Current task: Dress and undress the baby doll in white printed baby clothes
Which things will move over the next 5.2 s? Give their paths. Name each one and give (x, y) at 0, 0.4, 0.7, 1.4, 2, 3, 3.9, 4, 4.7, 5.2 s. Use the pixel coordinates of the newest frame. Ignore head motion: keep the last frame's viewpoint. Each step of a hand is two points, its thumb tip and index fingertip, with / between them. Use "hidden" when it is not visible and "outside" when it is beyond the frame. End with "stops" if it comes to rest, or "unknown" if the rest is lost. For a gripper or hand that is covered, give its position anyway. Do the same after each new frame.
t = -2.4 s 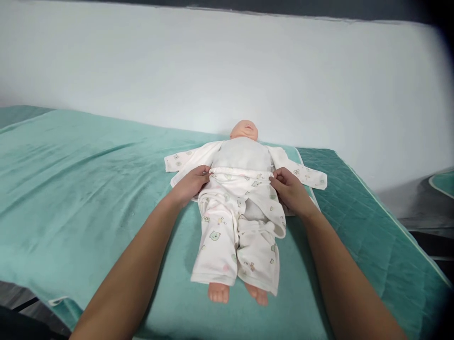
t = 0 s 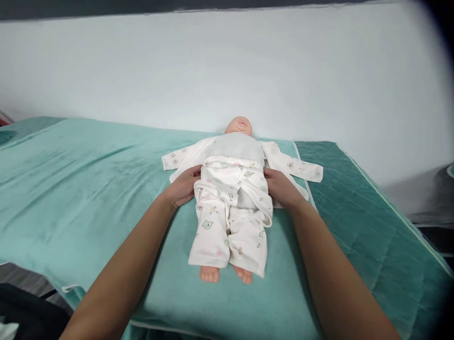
left hand: (212, 180)/(216, 169) (216, 170)/(218, 163) (221, 177)/(224, 169) (219, 172)/(222, 165) (218, 175)/(220, 166) (217, 174)/(216, 166) (211, 171)/(208, 165) (211, 171)/(208, 166) (208, 163)/(205, 162) (205, 163)/(207, 159)
right hand: (253, 181)/(251, 181) (259, 173)/(262, 170) (257, 180)/(254, 174) (258, 171)/(256, 170) (257, 185)/(252, 182) (258, 173)/(258, 169) (260, 169)/(261, 167) (260, 169)/(261, 167) (262, 169)/(262, 166) (262, 166)/(265, 163)

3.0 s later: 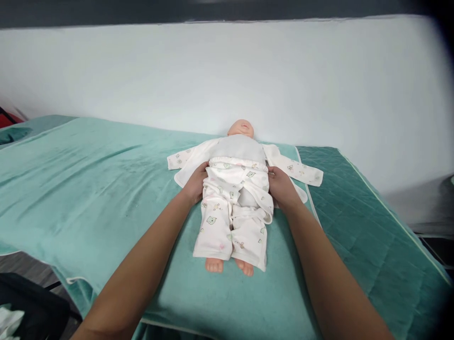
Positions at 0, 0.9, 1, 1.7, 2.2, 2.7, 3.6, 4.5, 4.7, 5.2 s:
left hand: (221, 174)/(220, 167) (215, 172)/(212, 166) (215, 171)/(212, 166) (212, 164)/(210, 162) (210, 163)/(212, 160) (221, 161)/(221, 160) (228, 147)/(221, 152) (226, 142)/(220, 147) (224, 144)/(220, 149) (216, 154)/(222, 152)
right hand: (260, 175)/(260, 171) (262, 171)/(263, 170) (263, 171)/(263, 170) (264, 171)/(264, 168) (264, 169)/(267, 166) (254, 172)/(257, 166) (253, 151)/(256, 155) (251, 147)/(255, 149) (252, 149)/(254, 152) (260, 155)/(260, 154)

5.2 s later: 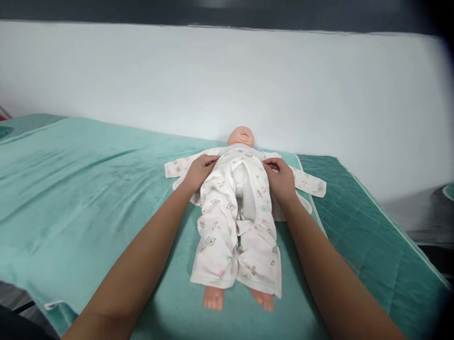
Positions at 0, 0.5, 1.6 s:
left hand: (218, 162)/(224, 160) (213, 185)/(216, 177) (216, 183)/(218, 178)
right hand: (265, 164)/(264, 163) (264, 180)/(266, 184) (263, 191)/(267, 187)

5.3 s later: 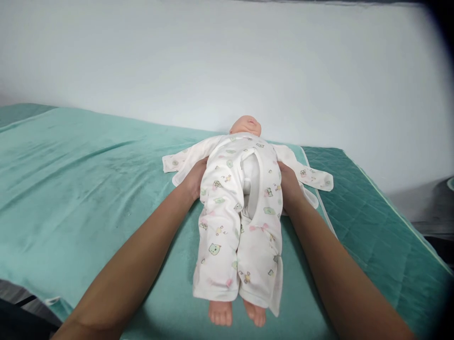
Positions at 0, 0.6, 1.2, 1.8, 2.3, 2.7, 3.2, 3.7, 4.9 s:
left hand: (225, 160)/(228, 162) (222, 165)/(225, 164) (226, 140)/(226, 143) (226, 138)/(221, 143) (225, 142)/(228, 142) (206, 162)/(213, 156) (205, 179)/(210, 160) (194, 171)/(201, 161) (202, 174)/(208, 168)
right hand: (265, 166)/(262, 166) (267, 169)/(261, 163) (258, 142)/(258, 147) (256, 140)/(258, 149) (258, 142)/(257, 144) (280, 210)/(283, 193) (257, 290)/(253, 268) outside (233, 327)/(209, 307)

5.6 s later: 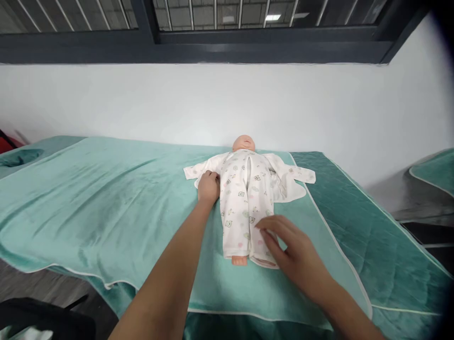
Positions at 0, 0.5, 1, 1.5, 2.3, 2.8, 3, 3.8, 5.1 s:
white printed baby pants: (247, 206) (247, 206) (247, 205) (256, 203) (256, 203) (257, 204) (253, 210) stops
white printed baby shirt: (277, 176) (277, 176) (277, 176) (277, 176) (277, 176) (277, 176) (279, 174) (277, 177) (251, 174)
left hand: (215, 178)/(219, 180) (217, 180)/(220, 178) (225, 198)/(229, 193) (236, 193)/(239, 188) (230, 200)/(230, 201) (222, 198)/(221, 197) (217, 190)/(214, 188) (206, 191)/(203, 189) (201, 182)/(201, 180)
right hand: (266, 234)/(256, 232) (263, 192)/(260, 193) (269, 203)/(263, 200) (271, 203)/(261, 196) (273, 204)/(265, 203) (275, 205)/(274, 210) (283, 191)/(278, 192) (294, 188)/(299, 185) (268, 203)/(268, 208)

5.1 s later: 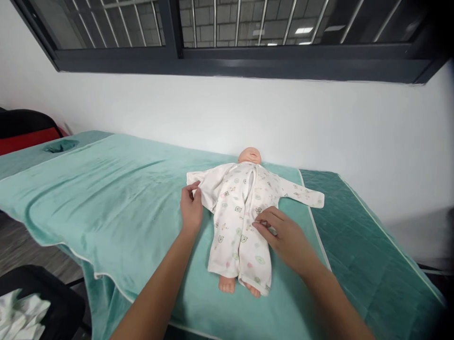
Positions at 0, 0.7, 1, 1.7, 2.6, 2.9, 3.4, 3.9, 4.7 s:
left hand: (197, 189)/(198, 188) (234, 165)/(239, 164) (247, 162)/(246, 166) (249, 159)/(249, 162) (248, 160)/(248, 160) (247, 161)/(246, 159) (248, 165)/(247, 159) (244, 162)/(249, 162) (241, 162)/(248, 163)
right hand: (257, 223)/(258, 228) (255, 165)/(255, 170) (252, 166)/(256, 172) (254, 164)/(251, 162) (251, 164)/(248, 159) (249, 167)/(250, 162) (249, 169)/(249, 162) (251, 166)/(251, 164) (253, 167)/(248, 166)

